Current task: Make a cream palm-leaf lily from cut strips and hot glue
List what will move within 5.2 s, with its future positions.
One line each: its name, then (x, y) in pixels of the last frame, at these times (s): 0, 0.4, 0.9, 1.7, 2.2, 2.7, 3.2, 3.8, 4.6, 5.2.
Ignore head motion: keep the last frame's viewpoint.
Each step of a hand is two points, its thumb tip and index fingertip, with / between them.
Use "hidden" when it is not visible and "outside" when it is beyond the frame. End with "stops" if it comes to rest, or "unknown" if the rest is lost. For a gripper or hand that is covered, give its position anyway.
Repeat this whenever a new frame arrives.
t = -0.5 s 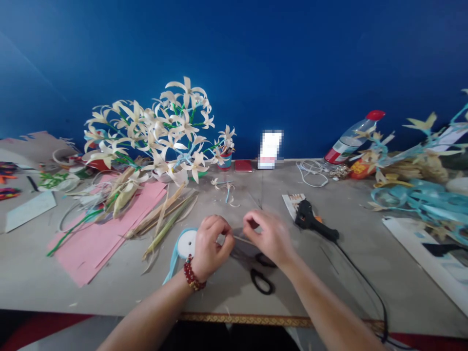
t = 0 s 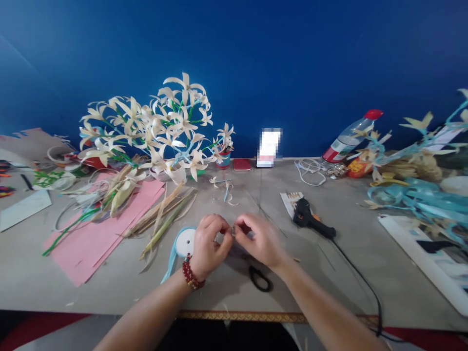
small curled cream palm-leaf petal: (233, 230) (234, 227) (234, 226) (236, 229) (239, 227) (240, 223) (235, 225) (233, 228) (240, 223) (233, 229)
left hand: (228, 230)/(229, 237) (225, 229)/(226, 235) (224, 230)/(225, 236) (234, 229)/(232, 232) (226, 225)/(224, 229) (228, 225)/(227, 229) (230, 230)/(236, 226) (229, 230)/(233, 231) (219, 224)/(221, 227) (228, 230)/(230, 235)
right hand: (238, 228)/(238, 232) (240, 228)/(238, 222) (248, 229)/(235, 219) (237, 227)/(239, 229) (244, 222)/(246, 225) (246, 218)/(249, 222) (239, 220)/(241, 227) (240, 233)/(234, 233) (248, 225)/(248, 230) (237, 228)/(235, 230)

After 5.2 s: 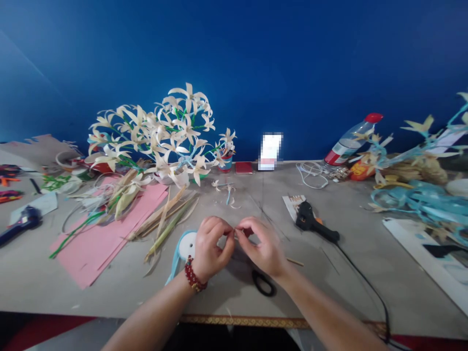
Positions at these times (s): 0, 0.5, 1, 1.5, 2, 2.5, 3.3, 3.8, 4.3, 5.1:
small curled cream palm-leaf petal: (235, 232) (229, 229) (231, 214) (233, 200) (234, 188) hidden hidden hidden hidden hidden
left hand: (231, 233)/(233, 238) (228, 230)/(230, 235) (235, 201)/(234, 205) (240, 199)/(239, 203) (234, 184)/(238, 184) (231, 194)/(237, 209) unknown
right hand: (239, 232)/(237, 233) (262, 213)/(259, 215) (264, 207)/(261, 210) (271, 205)/(267, 207) (267, 204)/(265, 208) (235, 232)/(229, 226) (200, 269)/(199, 266) (223, 263)/(211, 257) (228, 268)/(223, 274) (225, 263)/(224, 259)

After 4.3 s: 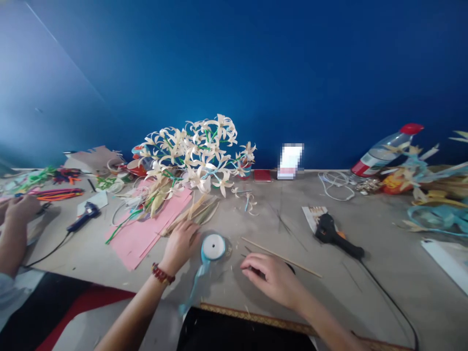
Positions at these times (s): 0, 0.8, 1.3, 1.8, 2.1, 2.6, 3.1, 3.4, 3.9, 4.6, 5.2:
black-handled scissors: (288, 268) (288, 268) (288, 268) (288, 268) (288, 268) (279, 270) (272, 272) (274, 274) (279, 269) (271, 270) (273, 273)
narrow cream palm-leaf strip: hidden (247, 229) (247, 229) (255, 252) (256, 255) (243, 231) (233, 228) (231, 229) (229, 226) (241, 230) (241, 230)
left hand: (198, 231)/(202, 229) (243, 243)/(239, 246) (251, 246)/(251, 250) (252, 257)/(254, 250) (250, 248)/(249, 253) (252, 253)/(251, 255) (244, 244)/(241, 247) (245, 243)/(241, 247) (242, 235)/(240, 240) (253, 240)/(251, 245) (255, 241)/(252, 247)
right hand: (248, 270)/(243, 274) (246, 266)/(244, 261) (259, 259)/(258, 268) (260, 256)/(262, 266) (265, 252)/(257, 267) (257, 256)/(259, 269) (283, 281)/(277, 271) (285, 287)/(284, 280) (279, 281)/(283, 283) (276, 287)/(275, 281) (277, 289)/(278, 285)

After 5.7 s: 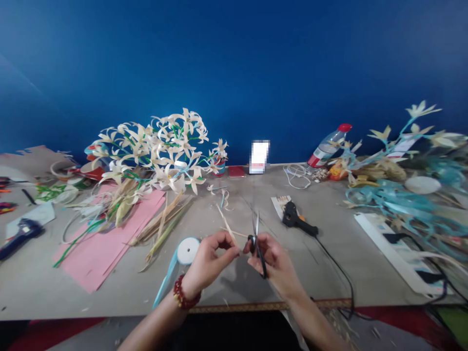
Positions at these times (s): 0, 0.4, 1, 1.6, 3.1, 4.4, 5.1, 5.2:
black-handled scissors: (256, 243) (249, 238) (243, 266) (243, 264) (242, 261) (250, 240) (251, 237) (251, 236)
narrow cream palm-leaf strip: (227, 226) (235, 229) (235, 226) (234, 225) (234, 227) (234, 253) (231, 241) (230, 241)
left hand: (239, 248)/(237, 254) (237, 255)/(236, 261) (232, 249)/(231, 256) (234, 250)/(230, 257) (232, 252)/(228, 258) (232, 258)/(230, 261) (234, 246)/(232, 249) (234, 245)/(232, 249)
right hand: (246, 257)/(253, 248) (237, 247)/(248, 240) (246, 278)/(250, 274) (247, 276)/(248, 276) (248, 274)/(248, 272) (239, 257)/(247, 248) (236, 248)/(246, 242) (236, 249)/(247, 243)

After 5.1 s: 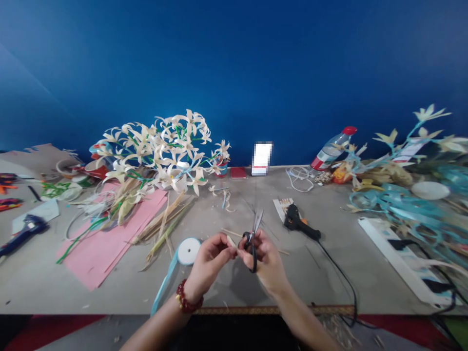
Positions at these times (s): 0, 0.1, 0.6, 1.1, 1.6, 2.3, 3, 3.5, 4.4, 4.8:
black-handled scissors: (252, 239) (252, 239) (244, 263) (244, 264) (245, 266) (246, 264) (245, 265) (247, 266) (252, 241) (258, 238)
narrow cream palm-leaf strip: (232, 243) (231, 243) (227, 237) (226, 238) (224, 237) (228, 240) (229, 242) (229, 245) (237, 256) (236, 247)
left hand: (235, 248)/(233, 251) (235, 247)/(232, 251) (230, 239)/(230, 245) (229, 240)/(229, 245) (229, 240)/(228, 246) (232, 249)/(230, 253) (234, 249)/(229, 253) (233, 251)/(229, 255) (231, 257)/(232, 261) (238, 249)/(236, 252)
right hand: (236, 250)/(247, 244) (237, 251)/(248, 245) (246, 277)/(248, 272) (245, 276)/(250, 273) (241, 279)/(252, 274) (245, 279)/(252, 272) (243, 278)/(253, 273) (244, 277)/(256, 274) (240, 257)/(248, 245) (239, 250)/(250, 244)

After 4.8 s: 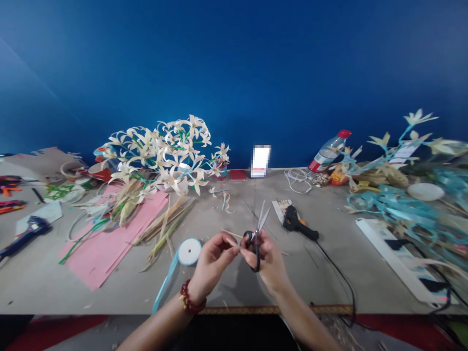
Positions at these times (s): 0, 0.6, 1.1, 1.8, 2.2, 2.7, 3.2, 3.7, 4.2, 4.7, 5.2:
black-handled scissors: (256, 237) (244, 261) (244, 260) (246, 263) (248, 263) (251, 266) (251, 266) (252, 267) (252, 267) (256, 262) (252, 265)
narrow cream palm-leaf strip: (235, 246) (228, 239) (227, 237) (228, 238) (229, 239) (232, 242) (233, 243) (233, 244) (234, 245) (234, 246) (234, 250)
left hand: (237, 248)/(235, 250) (229, 238)/(231, 244) (229, 237)/(230, 243) (229, 239)/(229, 245) (230, 239)/(229, 244) (234, 242)/(231, 246) (235, 243)/(232, 248) (236, 246)/(230, 249) (237, 248)/(233, 252) stops
right hand: (238, 248)/(248, 243) (244, 272)/(249, 270) (239, 272)/(249, 270) (240, 277)/(254, 272) (242, 278)/(256, 271) (245, 280)/(257, 272) (247, 280)/(259, 273) (247, 282)/(259, 274) (247, 282)/(260, 274) (250, 275)/(263, 269) (256, 275)/(261, 267)

